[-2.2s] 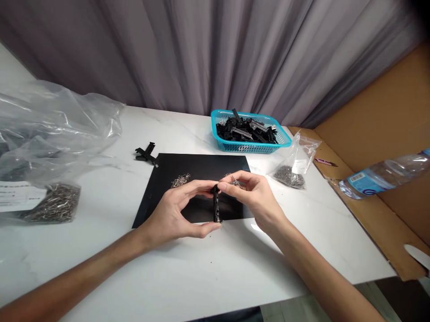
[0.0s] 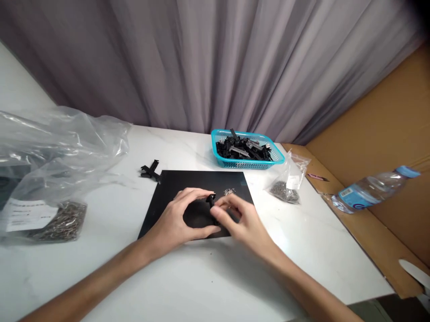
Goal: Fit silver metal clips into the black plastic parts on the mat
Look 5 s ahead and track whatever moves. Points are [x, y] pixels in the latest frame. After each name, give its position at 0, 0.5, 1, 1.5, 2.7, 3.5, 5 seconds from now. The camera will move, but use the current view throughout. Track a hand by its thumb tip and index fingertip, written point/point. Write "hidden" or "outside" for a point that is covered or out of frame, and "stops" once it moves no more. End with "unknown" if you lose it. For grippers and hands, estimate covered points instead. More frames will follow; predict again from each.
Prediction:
black plastic part: [213, 206] [255, 151] hidden hidden hidden hidden hidden
left hand: [215, 226]/[213, 196] [158, 180]/[170, 174] [160, 180]/[165, 181] [171, 183]/[171, 183] [185, 174]/[183, 184] [201, 186]/[195, 194] [204, 190]/[198, 197]
right hand: [217, 204]/[219, 210] [247, 146]/[244, 146] [212, 186]/[205, 182] [207, 217]/[201, 210] [241, 226]/[229, 219] [229, 210]/[228, 214] [222, 202]/[218, 199]

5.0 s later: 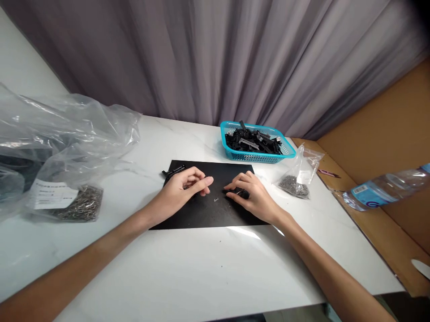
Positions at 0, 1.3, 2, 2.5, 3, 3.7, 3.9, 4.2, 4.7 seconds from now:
black plastic part: hidden [215, 182] [201, 211] [212, 200] [221, 202] [223, 200] [223, 200] [224, 202] [225, 204]
left hand: [213, 179]/[206, 186] [207, 171]/[204, 182] [214, 181]/[208, 194] [214, 194]/[210, 189] [221, 191]/[221, 188] [228, 219]/[225, 188] [228, 219]/[224, 187] [230, 221]/[225, 188] [226, 221]/[225, 190]
right hand: [229, 192]/[225, 189] [231, 188]/[229, 194] [225, 198]/[224, 196] [228, 194]/[225, 188] [226, 197]/[228, 190] [234, 190]/[229, 188] [236, 188]/[232, 188] [236, 185]/[234, 188] [233, 190]/[230, 192]

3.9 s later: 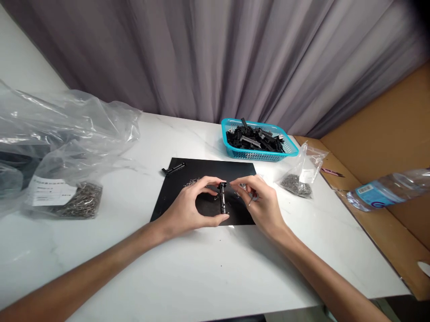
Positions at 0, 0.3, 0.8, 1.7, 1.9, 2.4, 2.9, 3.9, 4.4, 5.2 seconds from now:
black plastic part: [223, 199] [224, 201] [225, 203] [227, 206] [225, 206] [226, 208] [227, 211] [224, 206] [223, 207] [224, 211]
thin flat metal tool: [251, 199] [250, 200] [251, 202] [253, 205] [255, 201] [246, 195] [238, 190] [246, 187] [245, 189] [244, 191]
left hand: [228, 218]/[224, 185] [229, 220]/[225, 187] [226, 220]/[225, 189] [228, 223]/[225, 188] [227, 224]/[225, 188] [224, 223]/[228, 192] [224, 227]/[231, 195] [227, 225]/[229, 194] [225, 227]/[228, 194] [226, 231]/[227, 196]
right hand: [236, 186]/[233, 187] [236, 184]/[234, 186] [233, 189]/[230, 191] [233, 193]/[227, 192] [233, 191]/[226, 191] [230, 193]/[231, 192] [241, 184]/[233, 188] [236, 190]/[233, 192] [235, 191]/[230, 192] [233, 193]/[228, 195]

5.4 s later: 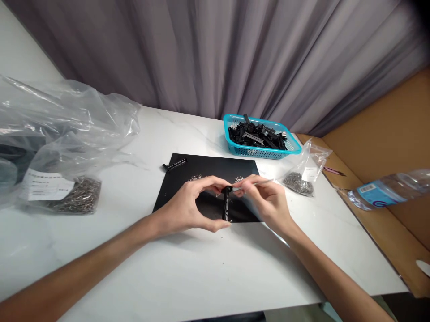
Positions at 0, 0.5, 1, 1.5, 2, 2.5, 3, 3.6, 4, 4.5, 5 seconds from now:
black plastic part: [226, 204] [207, 169] [211, 175] [211, 176] [216, 183] [217, 184] [218, 185] [221, 194] [221, 195] [217, 186] [216, 188]
thin flat metal tool: [251, 185] [238, 217] [239, 208] [233, 213] [246, 203] [246, 196] [244, 208] [239, 209] [245, 209] [257, 193] [243, 195]
small silver metal clip: hidden hidden hidden hidden [223, 192] [226, 194] [220, 201] [222, 210] [221, 211] hidden hidden
left hand: [227, 223]/[230, 189] [216, 183]/[207, 162] [219, 189]/[212, 167] [219, 191]/[212, 166] [217, 200]/[220, 168] [217, 196]/[225, 168] [214, 197]/[226, 169] [217, 203]/[231, 178] [218, 203]/[231, 179] [219, 202]/[220, 172] [218, 202]/[221, 175]
right hand: [246, 183]/[237, 191] [237, 211]/[224, 203] [228, 199]/[225, 202] [222, 201]/[218, 198] [228, 197]/[223, 195] [232, 191]/[230, 196] [223, 201]/[222, 204] [223, 210]/[226, 212] [220, 210]/[225, 211] [255, 176]/[238, 201] [235, 197]/[230, 201]

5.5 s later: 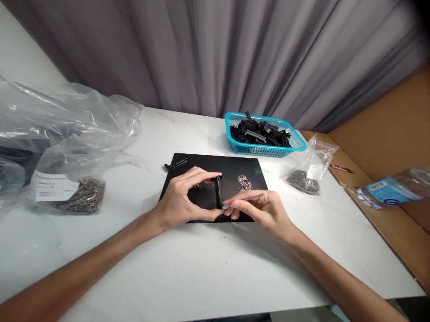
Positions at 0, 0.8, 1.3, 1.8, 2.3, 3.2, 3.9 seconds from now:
black plastic part: [218, 192] [237, 164] [276, 121] hidden hidden hidden hidden
black plastic part: [176, 164] [176, 164] [169, 159] [182, 158] [197, 170] [212, 178] [218, 182]
thin flat metal tool: [241, 201] hidden hidden [239, 184] [238, 212] hidden hidden
left hand: [217, 205]/[222, 176] [204, 176]/[203, 153] [175, 161]/[172, 163] [188, 159]/[187, 150] [208, 165]/[205, 157] [208, 164]/[217, 173] [221, 194]/[220, 180]
right hand: [232, 203]/[225, 207] [238, 168]/[237, 166] [276, 122]/[273, 127] [236, 193]/[228, 188] [234, 197]/[230, 199] [235, 184]/[233, 186] [236, 185]/[233, 186]

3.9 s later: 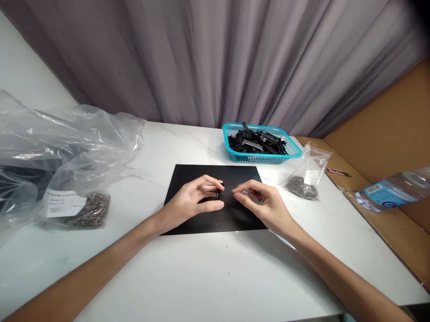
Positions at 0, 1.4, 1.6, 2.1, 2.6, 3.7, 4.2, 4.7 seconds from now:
black plastic part: [219, 192] [222, 198] [222, 197] [222, 199] [227, 210] stops
thin flat metal tool: hidden hidden hidden [233, 209] [238, 215] [235, 221] [241, 218] [243, 216]
small silver metal clip: [232, 191] [231, 199] [225, 204] [225, 213] [228, 223] [228, 227] stops
left hand: [223, 204]/[222, 190] [224, 213]/[224, 181] [224, 211]/[223, 181] [223, 211]/[226, 183] [224, 216]/[232, 192] [227, 221]/[233, 194] stops
right hand: [236, 194]/[234, 195] [235, 198]/[233, 202] [230, 203]/[229, 208] [232, 212]/[228, 217] [229, 226]/[231, 227] [233, 227]/[232, 231] [228, 231]/[230, 231] [230, 235]/[231, 230]

